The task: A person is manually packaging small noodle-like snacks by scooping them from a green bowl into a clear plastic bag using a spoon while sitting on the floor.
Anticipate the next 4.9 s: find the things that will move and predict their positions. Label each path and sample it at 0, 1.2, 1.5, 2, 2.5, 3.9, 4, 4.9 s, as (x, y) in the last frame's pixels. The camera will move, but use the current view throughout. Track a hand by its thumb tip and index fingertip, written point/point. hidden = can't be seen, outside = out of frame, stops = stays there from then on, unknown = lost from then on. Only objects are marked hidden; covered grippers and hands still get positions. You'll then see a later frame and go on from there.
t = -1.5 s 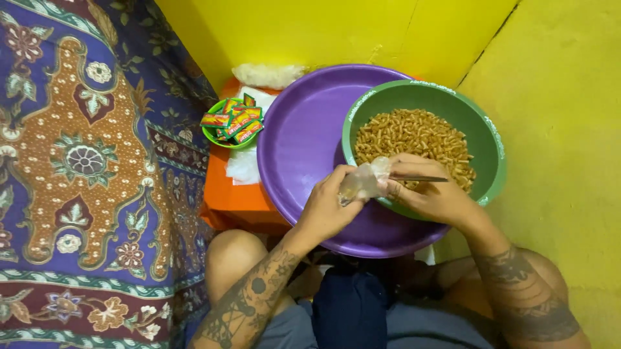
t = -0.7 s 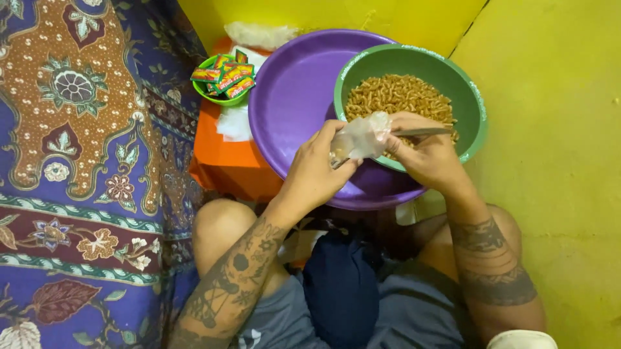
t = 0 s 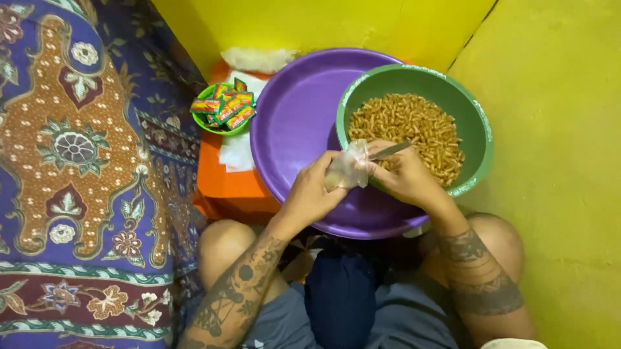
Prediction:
small clear plastic bag: (347, 168) (361, 157) (347, 170) (321, 156) (331, 154) (364, 162) (364, 162) (359, 174)
metal spoon: (375, 157) (398, 152) (378, 171) (434, 125) (413, 132) (401, 149) (405, 147) (379, 172)
left hand: (345, 190)/(345, 159) (355, 177)/(352, 143) (343, 183)/(348, 153) (333, 166)/(328, 150) (348, 173)/(328, 151) (366, 186)/(359, 168) (364, 187)/(357, 169) (358, 189)/(354, 167)
right hand: (360, 166)/(361, 165) (384, 157)/(384, 157) (358, 173)/(358, 172) (428, 127)/(423, 126) (415, 128)/(405, 134) (383, 153)/(380, 156) (388, 149)/(384, 153) (364, 175)/(368, 179)

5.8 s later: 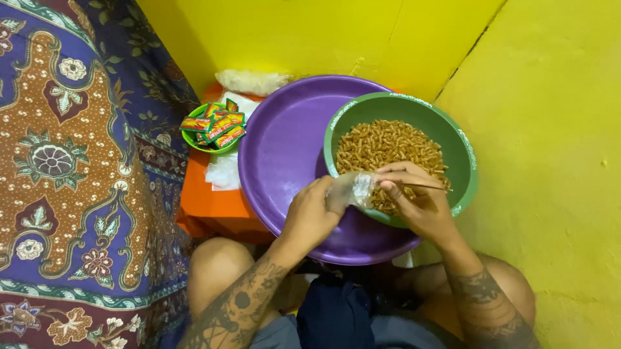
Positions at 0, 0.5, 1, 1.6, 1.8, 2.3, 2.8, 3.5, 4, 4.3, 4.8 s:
small clear plastic bag: (348, 191) (348, 191) (348, 191) (343, 193) (354, 206) (348, 204) (356, 215) (346, 210) (345, 210) (342, 207) (343, 204)
metal spoon: (396, 183) (391, 194) (400, 195) (408, 197) (407, 200) (396, 200) (400, 216) (384, 215) (374, 218) (380, 205) (379, 202)
left hand: (340, 210)/(338, 193) (338, 207)/(338, 187) (337, 207)/(338, 184) (333, 207)/(332, 187) (344, 220)/(345, 196) (354, 229)/(349, 197) (359, 241)/(358, 208) (354, 232)/(348, 209) (358, 231)/(351, 207) (349, 228)/(342, 207) (351, 225)/(341, 206)
right hand: (381, 183)/(373, 182) (383, 198)/(375, 195) (384, 192)/(375, 189) (392, 194)/(384, 191) (388, 197)/(378, 194) (373, 202)/(367, 197) (375, 220)/(371, 213) (365, 221)/(355, 216) (356, 221)/(352, 214) (363, 213)/(353, 207) (359, 203)/(351, 197)

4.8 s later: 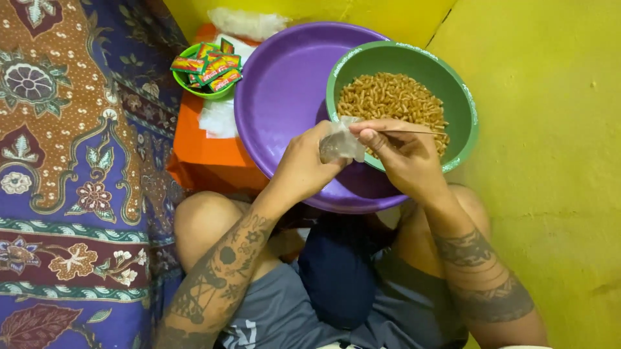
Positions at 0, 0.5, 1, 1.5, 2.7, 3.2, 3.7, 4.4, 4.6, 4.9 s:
small clear plastic bag: (342, 142) (341, 141) (341, 139) (325, 127) (315, 91) (320, 120) (326, 107) (352, 128) (349, 125) (359, 126)
metal spoon: (380, 133) (374, 135) (372, 128) (353, 124) (395, 111) (437, 87) (417, 78) (390, 114) (386, 118) (397, 113)
left hand: (349, 162)/(339, 144) (344, 161)/(341, 137) (343, 163)/(339, 137) (327, 145)/(324, 120) (333, 95)/(318, 84) (318, 135)/(312, 118) (321, 124)/(309, 110) (348, 145)/(345, 129) (352, 143)/(348, 123) (362, 159)/(356, 126)
right hand: (360, 135)/(351, 128) (360, 142)/(353, 136) (362, 136)/(352, 132) (340, 131)/(335, 128) (388, 114)/(389, 121) (435, 84)/(424, 89) (414, 75)/(402, 81) (372, 113)/(362, 115) (365, 122)/(352, 122) (368, 123)/(365, 139)

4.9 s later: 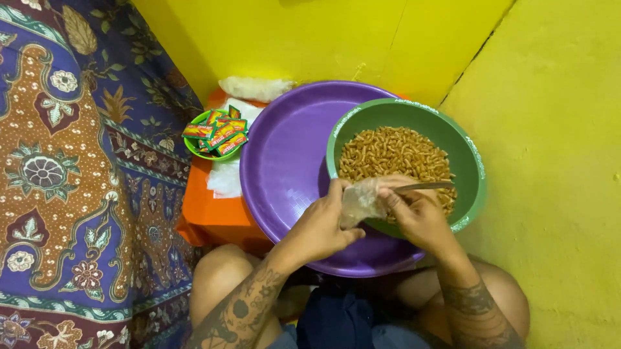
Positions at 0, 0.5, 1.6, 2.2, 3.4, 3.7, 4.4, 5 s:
small clear plastic bag: (361, 202) (367, 205) (358, 199) (357, 197) (341, 206) (346, 203) (350, 210) (340, 193)
metal spoon: (400, 189) (414, 194) (404, 193) (405, 190) (377, 217) (388, 208) (376, 208) (391, 194)
left hand: (363, 237)/(358, 201) (363, 231)/(366, 206) (353, 219)/(347, 207) (353, 215)/(346, 204) (349, 222)/(348, 207) (345, 217)/(350, 202) (342, 222)/(349, 220) (327, 209)/(339, 186)
right hand: (370, 198)/(368, 212) (383, 195)/(373, 199) (385, 189)/(375, 187) (384, 186)/(372, 185) (352, 215)/(344, 214) (368, 205)/(358, 200) (348, 212)/(348, 210) (346, 201)/(356, 178)

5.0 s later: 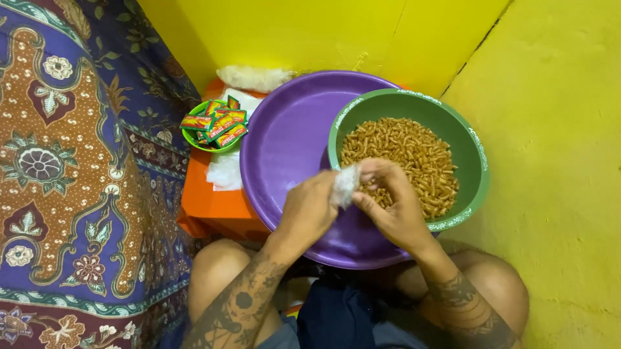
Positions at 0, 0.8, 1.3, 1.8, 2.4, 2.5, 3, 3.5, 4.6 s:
small clear plastic bag: (343, 186) (343, 186) (344, 186) (344, 177) (332, 177) (334, 181) (304, 161) (333, 183) (359, 196)
metal spoon: (395, 187) (418, 166) (369, 197) (315, 222) (295, 218) (293, 218) (439, 156) (426, 161) (395, 187)
left hand: (330, 202)/(342, 178) (328, 202)/(330, 187) (327, 190)/(328, 183) (329, 190)/(328, 186) (321, 180)/(316, 182) (327, 179)/(315, 183) (322, 176)/(323, 158) (333, 208)/(326, 187) (353, 218)/(349, 206)
right hand: (350, 194)/(360, 170) (419, 170)/(413, 158) (362, 200)/(354, 195) (318, 201)/(311, 193) (309, 219)/(303, 215) (304, 223)/(300, 216) (447, 151)/(431, 153) (437, 151)/(421, 157) (382, 186)/(376, 191)

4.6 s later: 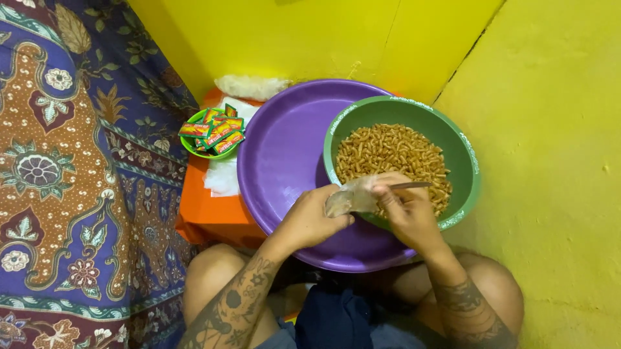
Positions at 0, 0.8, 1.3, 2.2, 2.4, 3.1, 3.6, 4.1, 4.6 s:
small clear plastic bag: (351, 199) (348, 201) (349, 202) (390, 184) (366, 164) (312, 145) (325, 139) (333, 163) (328, 184)
metal spoon: (386, 189) (387, 189) (386, 190) (449, 161) (490, 140) (445, 134) (409, 159) (419, 157) (422, 159)
left hand: (346, 221)/(342, 209) (347, 220)/(350, 209) (349, 221)/(350, 212) (373, 215)/(374, 200) (348, 191)/(349, 181) (315, 182)/(308, 157) (337, 174)/(330, 156) (332, 186)/(330, 175) (321, 201)/(314, 192)
right hand: (373, 189)/(367, 194) (375, 190)/(368, 189) (374, 189)/(366, 188) (442, 158)/(429, 159) (484, 137)/(468, 133) (441, 135)/(434, 136) (400, 155)/(395, 159) (420, 148)/(415, 158) (431, 149)/(421, 149)

